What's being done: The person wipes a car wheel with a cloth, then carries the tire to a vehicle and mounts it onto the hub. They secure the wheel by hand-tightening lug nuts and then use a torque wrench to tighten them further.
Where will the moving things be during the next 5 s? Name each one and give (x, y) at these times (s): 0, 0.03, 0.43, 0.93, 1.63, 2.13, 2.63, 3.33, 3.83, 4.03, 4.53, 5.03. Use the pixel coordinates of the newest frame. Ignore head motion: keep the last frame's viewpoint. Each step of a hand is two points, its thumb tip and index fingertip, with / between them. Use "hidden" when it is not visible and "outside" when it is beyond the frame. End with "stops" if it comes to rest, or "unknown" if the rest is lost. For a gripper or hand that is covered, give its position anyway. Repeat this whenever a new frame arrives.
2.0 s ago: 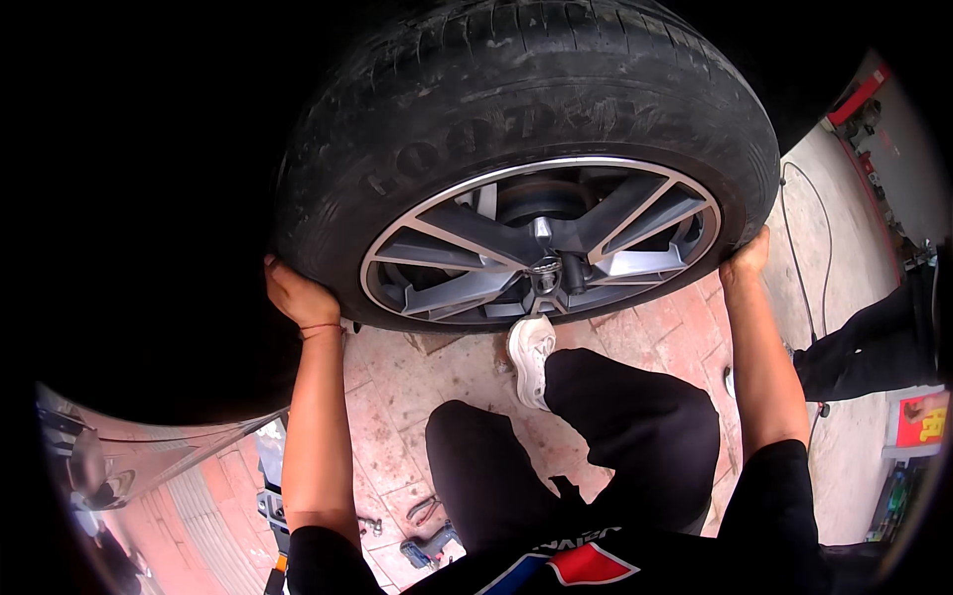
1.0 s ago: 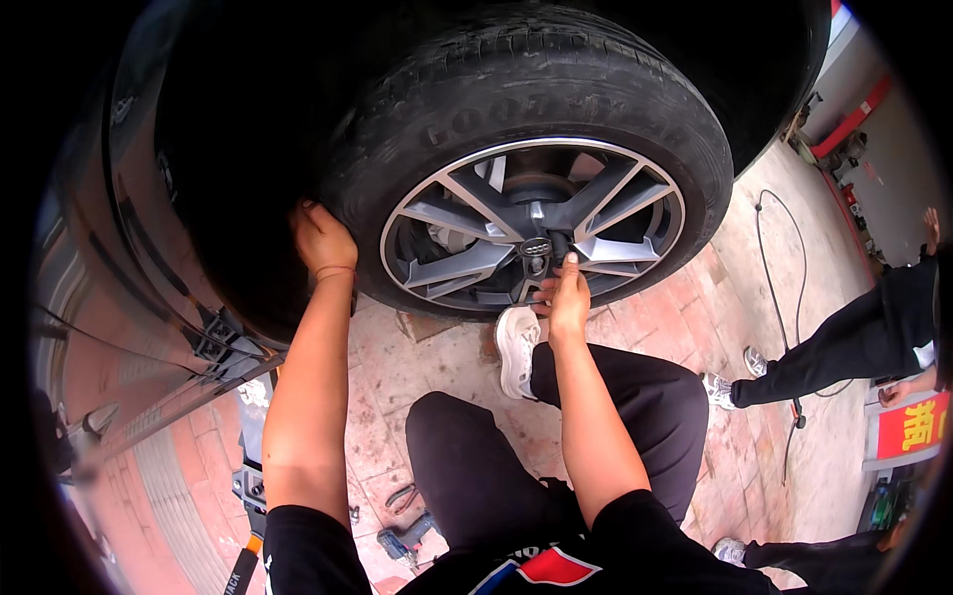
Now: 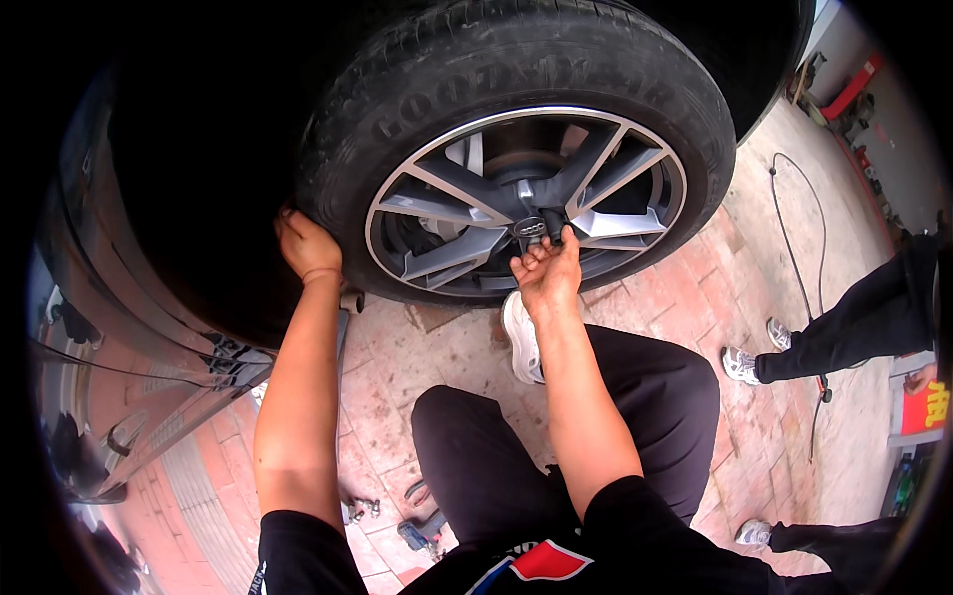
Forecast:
black deep socket: (554, 226) (555, 225) (572, 233) (533, 301) (475, 400) (452, 419) (462, 411) (436, 407) (369, 360) (437, 328) (541, 313) (561, 307)
bunch of silver lug bolts: hidden hidden hidden (358, 508) (358, 508) (368, 491) (373, 490) (375, 461) (381, 412) (462, 311) (517, 286) (547, 288)
left hand: (288, 209)/(292, 197) (288, 209)/(291, 199) (294, 199)/(293, 201) (437, 532)/(430, 525) (373, 523)/(360, 528) (375, 501)/(363, 502) (382, 496)/(373, 494) (439, 546)/(433, 545) (348, 424)/(330, 396) (417, 320)/(412, 303) (507, 266)/(515, 261) (548, 261)/(552, 258)
right hand: (570, 228)/(541, 242) (569, 227)/(540, 244) (576, 250)/(553, 269) (525, 312)/(522, 332) (465, 402)/(479, 415) (455, 413)/(472, 427) (467, 406)/(479, 423) (446, 400)/(458, 417) (404, 355)/(409, 377) (477, 321)/(475, 344) (555, 320)/(557, 325) (581, 309)/(566, 324)

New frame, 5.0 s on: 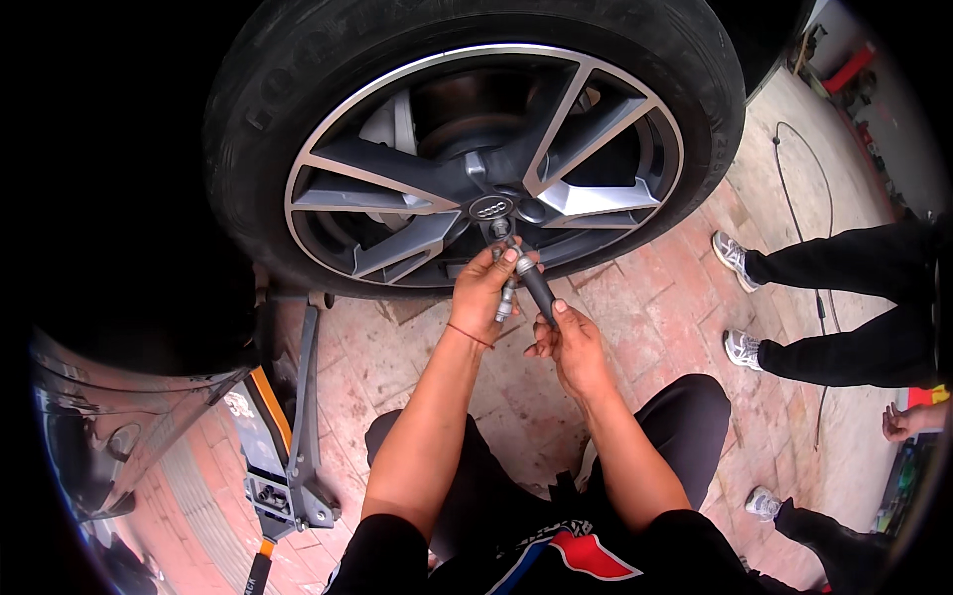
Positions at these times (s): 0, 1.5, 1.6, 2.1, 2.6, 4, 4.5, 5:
black deep socket: (541, 295) (535, 226) (535, 225) (534, 223) (536, 223) (537, 227) (489, 291) (479, 266)
bunch of silver lug bolts: (506, 286) (474, 306) (471, 307) (464, 303) (461, 300) (456, 297) (451, 294) (431, 302)
left hand: (515, 247)/(521, 242) (467, 271)/(476, 268) (462, 274)/(471, 271) (456, 271)/(465, 274) (451, 263)/(455, 269) (443, 257)/(455, 261) (446, 248)/(460, 251) (465, 242)/(477, 252)
right hand: (556, 303)/(541, 320) (557, 236)/(516, 249) (552, 235)/(523, 250) (548, 232)/(534, 248) (557, 232)/(517, 246) (563, 243)/(533, 267) (509, 297)/(498, 320) (483, 284)/(479, 298)

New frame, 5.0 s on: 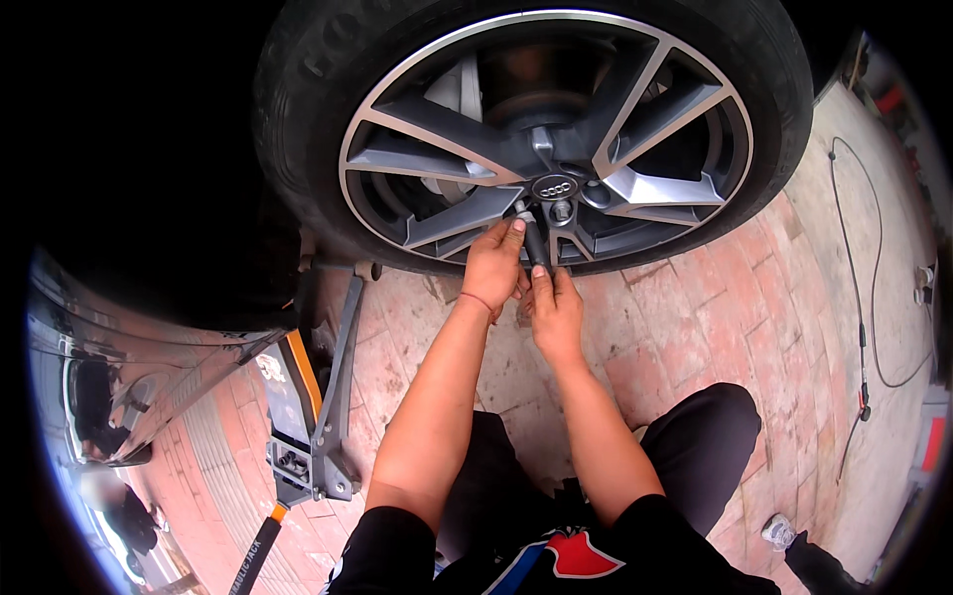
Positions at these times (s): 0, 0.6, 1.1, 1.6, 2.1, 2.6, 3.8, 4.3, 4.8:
black deep socket: (536, 248) (519, 225) (521, 223) (522, 222) (523, 221) (524, 221) (523, 223) (523, 220) (491, 283)
bunch of silver lug bolts: (483, 279) (459, 286) (454, 288) (452, 287) (456, 290) (450, 291) (444, 291) (448, 276) (461, 245)
left hand: (524, 221)/(535, 233) (440, 239)/(456, 239) (441, 247)/(452, 243) (437, 251)/(447, 246) (448, 252)/(457, 246) (439, 259)/(446, 250) (429, 261)/(438, 248) (434, 255)/(432, 238) (452, 228)/(452, 204)
right hand: (539, 266)/(533, 281) (543, 235)/(498, 255) (536, 231)/(501, 250) (513, 237)/(516, 251) (542, 233)/(509, 253) (539, 233)/(504, 247) (546, 230)/(512, 246) (531, 232)/(521, 248) (517, 305)/(509, 310)

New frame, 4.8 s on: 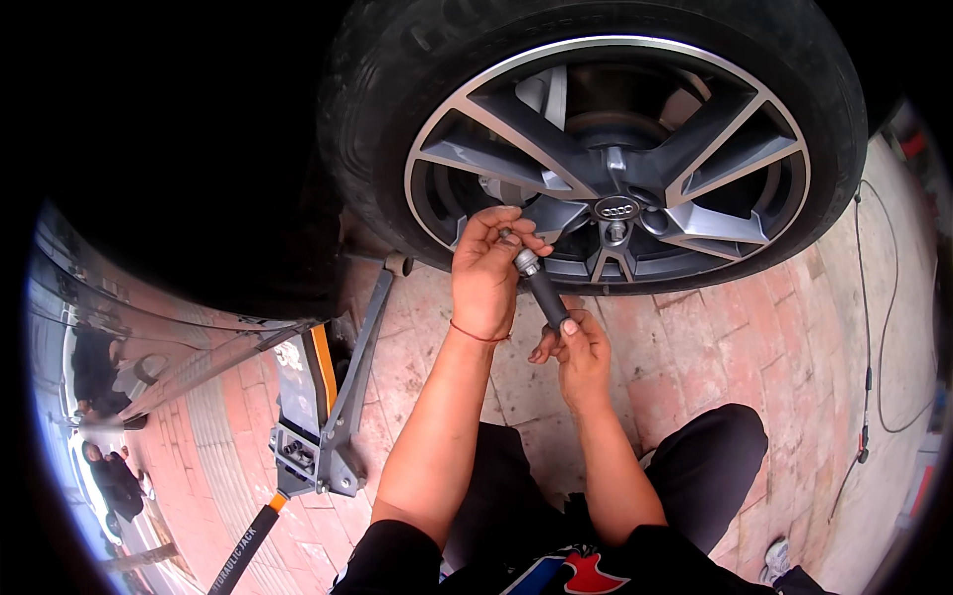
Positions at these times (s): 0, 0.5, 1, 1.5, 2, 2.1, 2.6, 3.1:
black deep socket: (548, 297) (566, 291) (597, 236) (593, 223) stops
bunch of silver lug bolts: (520, 254) (546, 244) hidden hidden hidden hidden hidden hidden
left hand: (513, 236)/(515, 212) (556, 241)/(548, 213) (580, 239)/(579, 219) (534, 231)/(550, 233) (525, 239)/(543, 247) (529, 244)/(543, 256) (500, 247)/(511, 255) (497, 248)/(502, 249)
right hand: (566, 321)/(555, 325) (579, 309)/(567, 313) (587, 261)/(593, 269) (614, 235)/(565, 247) (614, 245)/(562, 257) (609, 261)/(570, 275) (576, 242)/(568, 249) (572, 240)/(570, 249)

